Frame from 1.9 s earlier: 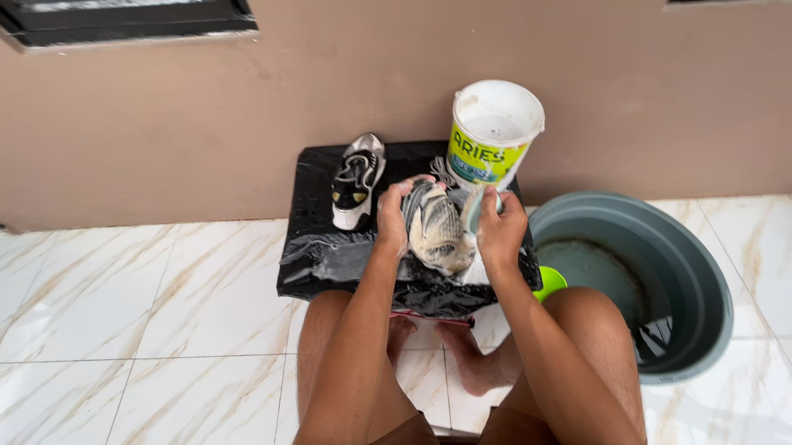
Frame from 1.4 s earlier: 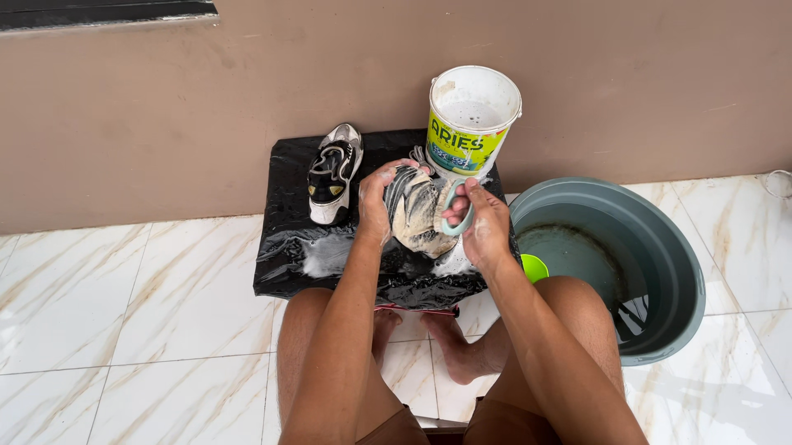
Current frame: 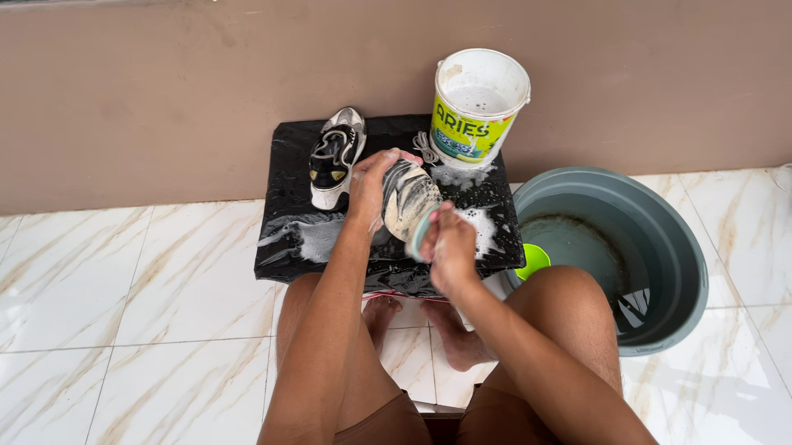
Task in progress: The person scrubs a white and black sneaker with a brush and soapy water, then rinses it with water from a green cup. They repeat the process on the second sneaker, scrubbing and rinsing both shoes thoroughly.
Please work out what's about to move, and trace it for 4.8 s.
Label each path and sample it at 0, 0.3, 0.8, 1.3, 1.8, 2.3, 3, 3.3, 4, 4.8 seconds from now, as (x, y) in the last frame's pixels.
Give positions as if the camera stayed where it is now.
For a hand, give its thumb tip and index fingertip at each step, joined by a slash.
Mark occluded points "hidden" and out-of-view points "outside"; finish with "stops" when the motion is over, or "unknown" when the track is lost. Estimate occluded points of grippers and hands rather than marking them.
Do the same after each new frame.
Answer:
pale teal scrub brush: (420, 232) (449, 196) (438, 212) (428, 233) (422, 242) (418, 253) (433, 242) (446, 229) (397, 256) (439, 228)
left hand: (398, 153)/(410, 154) (400, 156)/(412, 158) (393, 155)/(408, 157) (387, 153)/(402, 155) (384, 153)/(400, 154) stops
right hand: (451, 207)/(430, 219) (481, 169)/(465, 180) (470, 186)/(451, 196) (460, 204)/(439, 216) (453, 221)/(439, 230) (450, 230)/(433, 239) (464, 224)/(449, 228) (475, 212)/(467, 214) (431, 232)/(412, 239) (470, 207)/(455, 208)

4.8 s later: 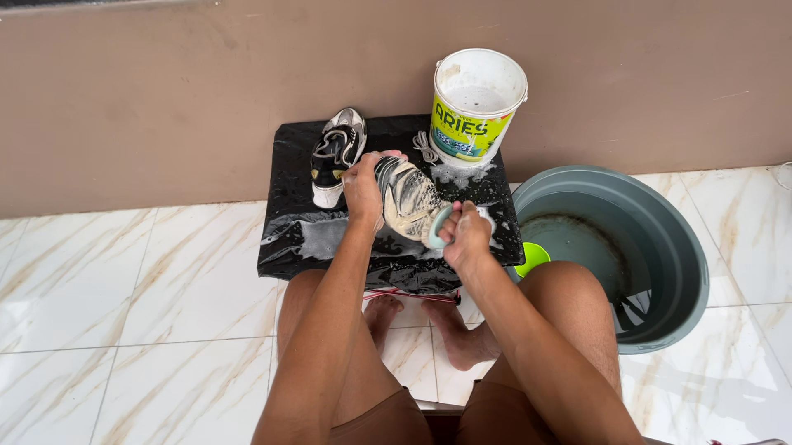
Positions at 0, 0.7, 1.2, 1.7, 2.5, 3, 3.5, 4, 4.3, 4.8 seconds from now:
soapy white and black sneaker: (407, 200) (409, 199) (409, 200) (418, 194) (409, 193) (403, 207) (401, 218) stops
pale teal scrub brush: (438, 226) (431, 235) (441, 225) (477, 101) (460, 103) (444, 201) (436, 213) (440, 222) (434, 220) (429, 221)
left hand: (379, 154)/(396, 152) (381, 156)/(399, 153) (383, 154)/(401, 153) (390, 135)/(403, 135) (384, 145)/(394, 149) (378, 159)/(367, 170) (378, 174)/(362, 180) (386, 175)/(367, 183) (388, 172)/(369, 181) (382, 174)/(365, 183)
right hand: (469, 205)/(454, 206) (459, 212)/(443, 222) (471, 202)/(455, 207) (487, 70)/(478, 85) (440, 82)/(445, 96) (436, 184)/(455, 208) (426, 208)/(441, 227) (435, 221)/(445, 237) (428, 211)/(442, 230) (420, 210)/(437, 230)

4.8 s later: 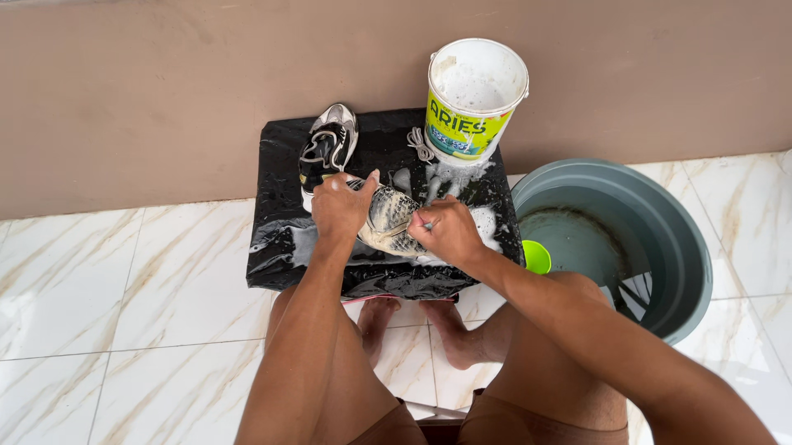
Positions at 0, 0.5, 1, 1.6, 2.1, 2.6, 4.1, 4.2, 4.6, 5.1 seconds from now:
soapy white and black sneaker: (391, 221) (393, 219) (399, 222) (406, 228) (406, 227) (408, 226) (380, 212) stops
pale teal scrub brush: (423, 225) (430, 220) (436, 219) (442, 205) (436, 205) (440, 204) (414, 229) (412, 230) (427, 223) (447, 207)
left hand: (373, 174)/(356, 183) (378, 172)/(358, 183) (385, 173)/(364, 188) (383, 174)/(371, 187) (381, 172)/(370, 187) (383, 171)/(370, 187) (338, 163)/(320, 182) stops
right hand: (413, 214)/(432, 235) (424, 216)/(432, 238) (432, 212)/(439, 234) (430, 200)/(448, 217) (430, 190)/(446, 216) (432, 193)/(447, 215) (413, 237)/(420, 248) (413, 243)/(421, 251) (421, 234)/(424, 245) (440, 218)/(446, 226)

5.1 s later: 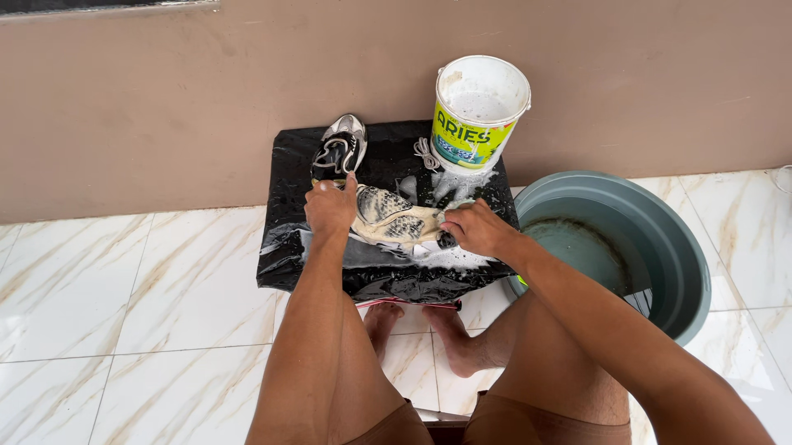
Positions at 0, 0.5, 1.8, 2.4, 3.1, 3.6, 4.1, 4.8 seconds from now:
pale teal scrub brush: (453, 214) (452, 219) (426, 234) (433, 228) (450, 220) (448, 219) (432, 230) (447, 216)
left hand: (347, 172)/(331, 189) (349, 176)/(336, 193) (358, 169)/(344, 184) stops
right hand: (446, 224)/(452, 232) (444, 228)/(449, 240) (419, 238)/(425, 251) (426, 230)/(439, 243) (440, 218)/(460, 230) (445, 221)/(457, 232) (427, 234)/(439, 249) (443, 230)/(449, 237)

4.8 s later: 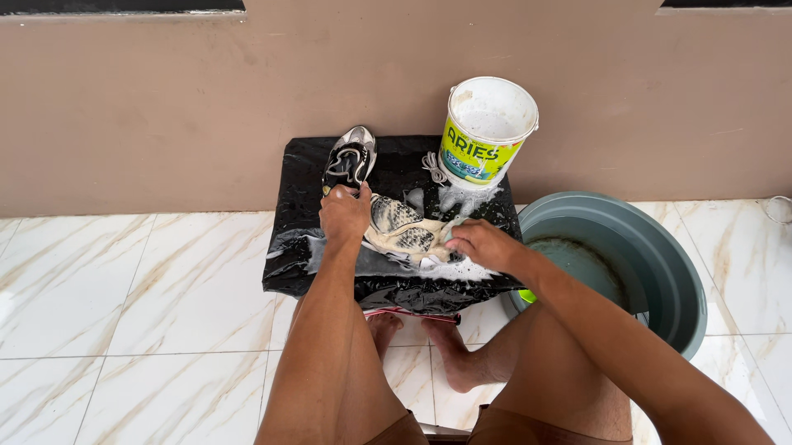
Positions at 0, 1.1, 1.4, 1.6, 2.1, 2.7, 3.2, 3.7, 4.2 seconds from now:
pale teal scrub brush: (452, 231) (439, 246) (462, 227) (448, 237) (459, 228) (451, 234) (431, 254) (434, 252) (456, 236)
right hand: (447, 244)/(452, 252) (432, 251)/(434, 260) (452, 238)/(466, 245) (440, 237)/(454, 255) (453, 238)/(469, 245) (445, 242)/(455, 251) (419, 261)/(433, 274) (429, 251)/(436, 265) (452, 242)/(461, 251)

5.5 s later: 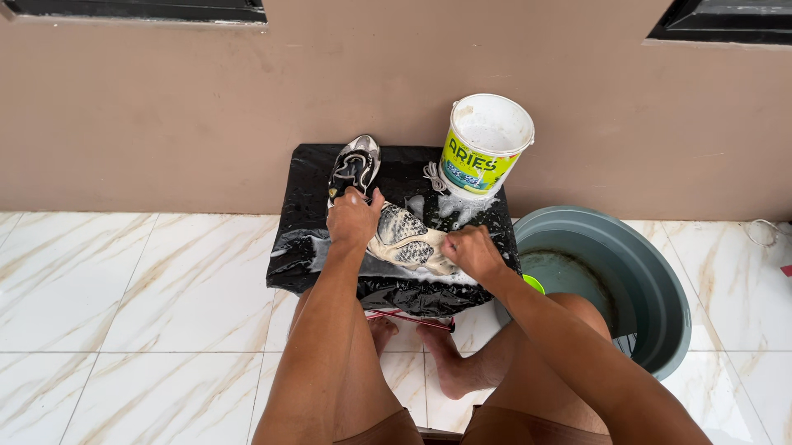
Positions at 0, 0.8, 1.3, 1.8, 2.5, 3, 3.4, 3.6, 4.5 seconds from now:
pale teal scrub brush: (447, 246) (446, 244) (427, 258) (417, 266) (422, 262) (448, 243) (482, 261) (477, 254) (461, 249)
right hand: (448, 242)/(455, 258) (442, 237)/(453, 250) (420, 253)/(434, 265) (408, 260)/(421, 283) (413, 252)/(423, 273) (440, 233)/(458, 251) (466, 245)/(477, 238) (471, 246)/(474, 234) (456, 223)/(462, 240)

